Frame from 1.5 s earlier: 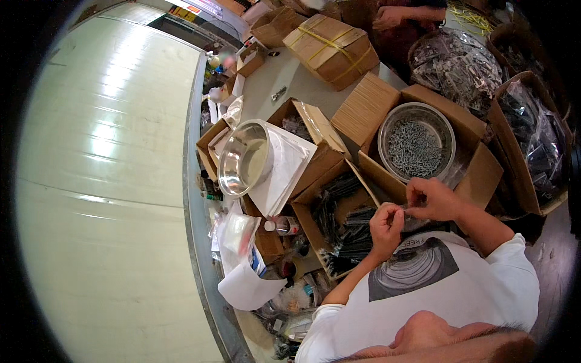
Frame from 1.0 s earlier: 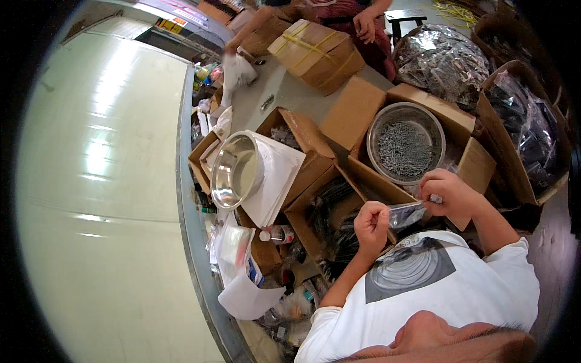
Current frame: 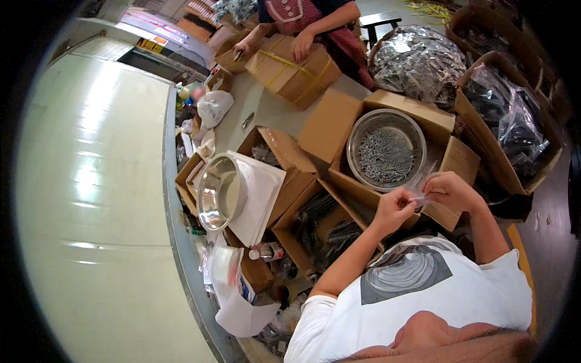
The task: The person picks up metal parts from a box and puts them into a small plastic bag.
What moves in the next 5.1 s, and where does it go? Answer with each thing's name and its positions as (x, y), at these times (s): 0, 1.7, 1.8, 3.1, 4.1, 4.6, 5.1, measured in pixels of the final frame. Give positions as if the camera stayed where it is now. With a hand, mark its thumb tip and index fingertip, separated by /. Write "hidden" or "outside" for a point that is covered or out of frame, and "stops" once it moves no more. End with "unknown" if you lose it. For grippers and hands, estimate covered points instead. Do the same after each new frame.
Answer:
small clear plastic bag: (418, 195) (338, 265) (336, 265) (323, 278) (345, 255) (348, 244) (376, 230)
bunch of long black metal parts: hidden hidden hidden (340, 221) (337, 253) (347, 246) (373, 233)
left hand: (414, 200)/(411, 200) (324, 260)/(323, 262) (322, 261)/(321, 264) (316, 286)/(317, 284) (349, 256)/(342, 240) (344, 253)/(344, 232) (367, 242)/(370, 219)
right hand: (431, 197)/(427, 190) (350, 267)/(345, 264) (349, 266)/(343, 264) (348, 222)/(346, 213) (337, 262)/(335, 252) (401, 172)/(400, 167) (394, 142)/(382, 150)

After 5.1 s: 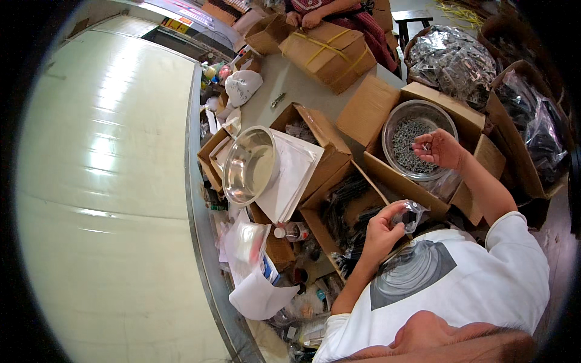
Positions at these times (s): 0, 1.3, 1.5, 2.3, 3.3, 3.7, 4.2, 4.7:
small clear plastic bag: (410, 216) (416, 205) (416, 204) (414, 203) (410, 202) (415, 205) (418, 212) (468, 170)
bunch of long black metal parts: (407, 218) (415, 207) (416, 207) (413, 206) (414, 208) (415, 209) (439, 193) (465, 174)
handful of small silver screws: (427, 148) (425, 147) (422, 154) (421, 152) (409, 199) hidden hidden hidden
left hand: (400, 227)/(405, 204) (411, 214)/(411, 193) (412, 213)/(412, 192) (409, 212)/(409, 192) (407, 209)/(407, 192) (405, 212)/(403, 203) (412, 208)/(396, 215) (418, 187)/(413, 184)
right hand: (430, 133)/(418, 139) (425, 149)/(422, 147) (424, 162)/(422, 155) (422, 158)/(421, 156) (412, 205)/(403, 197) (425, 201)/(426, 194) (422, 210)/(421, 203) (490, 163)/(494, 157)

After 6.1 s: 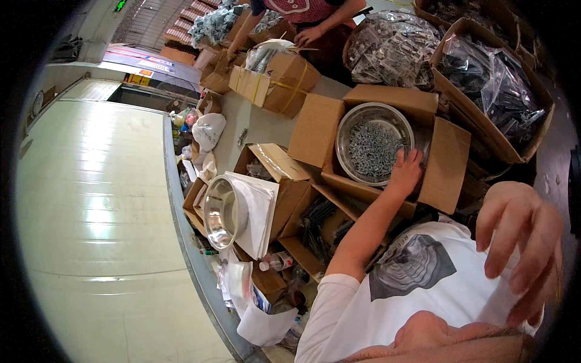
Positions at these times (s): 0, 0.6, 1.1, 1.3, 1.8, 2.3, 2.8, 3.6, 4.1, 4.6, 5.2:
small clear plastic bag: hidden hidden hidden (419, 154) (404, 177) (375, 208) (362, 242) (344, 280) (343, 282) (339, 280) (342, 277)
left hand: (412, 171)/(414, 167) (414, 165)/(416, 156) (417, 165)/(416, 160) (414, 167)/(414, 164) (395, 178)/(389, 182) (375, 209)/(380, 208) (362, 241)/(361, 243) (338, 286)/(338, 287) (339, 289)/(338, 289) (335, 289)/(336, 286) (334, 286)/(337, 278)
right hand: (524, 329)/(514, 329) (499, 209)/(462, 176) (476, 181)/(453, 161) (465, 180)/(444, 161) (424, 190)/(422, 174) (383, 205)/(377, 197) (365, 235)/(359, 234) (336, 235)/(335, 236) (325, 231)/(327, 231) (350, 222)/(355, 207) (368, 227)/(363, 215)

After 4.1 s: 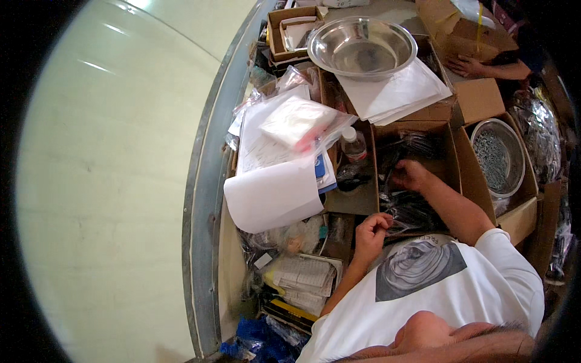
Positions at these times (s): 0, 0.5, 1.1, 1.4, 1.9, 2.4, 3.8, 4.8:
small clear plastic bag: (397, 225) (399, 221) (408, 220) (414, 221) (438, 213) (451, 205) (471, 202) (471, 203)
bunch of long black metal parts: hidden hidden (426, 186) (428, 185) (451, 190) (466, 193) (469, 203) (469, 204)
left hand: (383, 228)/(386, 228) (384, 224)/(392, 223) (390, 222)/(402, 217) (398, 221)/(406, 215) (431, 215)/(433, 202) (447, 209)/(449, 192) (464, 209)/(469, 188) (463, 210)/(470, 190)
right hand: (396, 163)/(396, 166) (424, 180)/(434, 175) (426, 200)/(428, 186) (432, 191)/(435, 179) (453, 201)/(447, 186) (472, 205)/(469, 190) (507, 156)/(497, 154) (510, 175)/(504, 153)

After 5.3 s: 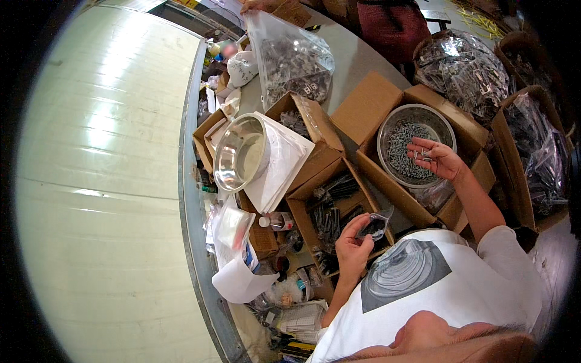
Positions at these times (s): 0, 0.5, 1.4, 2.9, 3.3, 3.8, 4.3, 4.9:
small clear plastic bag: (376, 225) (375, 226) (368, 230) (392, 227) (419, 215) (547, 169) hidden hidden
bunch of long black metal parts: (373, 228) (373, 228) (366, 233) hidden (417, 217) hidden hidden hidden
handful of small silver screws: (424, 156) (423, 158) (366, 227) hidden hidden hidden hidden hidden
left hand: (370, 237)/(367, 217) (369, 236)/(367, 217) (367, 230)/(362, 209) (382, 224)/(372, 227) (401, 207)/(388, 207) (438, 195)/(442, 191) (444, 190)/(448, 185) (442, 188)/(442, 184)
right hand: (428, 153)/(413, 140) (425, 153)/(416, 143) (370, 240)/(364, 227) (397, 225)/(396, 219) (449, 211)/(455, 207) (534, 185)/(538, 187) (499, 192)/(505, 190) (475, 200)/(479, 192)

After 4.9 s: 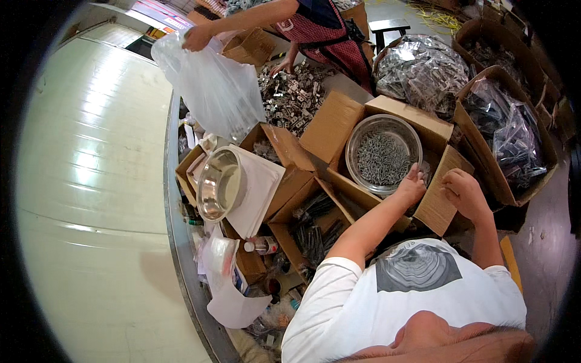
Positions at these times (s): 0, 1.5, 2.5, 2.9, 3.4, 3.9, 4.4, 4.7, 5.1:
small clear plastic bag: (424, 172) (337, 254) (342, 276) (345, 276) (344, 275) (344, 268) (344, 245) (353, 239) (357, 239)
bunch of long black metal parts: hidden hidden hidden hidden hidden (316, 228) (343, 233) (344, 233) (355, 241)
left hand: (418, 189)/(417, 186) (327, 255)/(326, 260) (335, 283)/(336, 279) (335, 282)/(337, 278) (336, 281)/(338, 275) (335, 276)/(338, 267) (342, 252)/(339, 241) (355, 243)/(350, 227) (355, 244)/(352, 230)
right hand: (448, 192)/(450, 184) (353, 259)/(350, 255) (305, 222)/(299, 211) (344, 241)/(341, 228) (323, 218)/(322, 214) (321, 223)/(316, 220) (348, 231)/(343, 225) (340, 230)/(338, 231) (368, 236)/(344, 214)

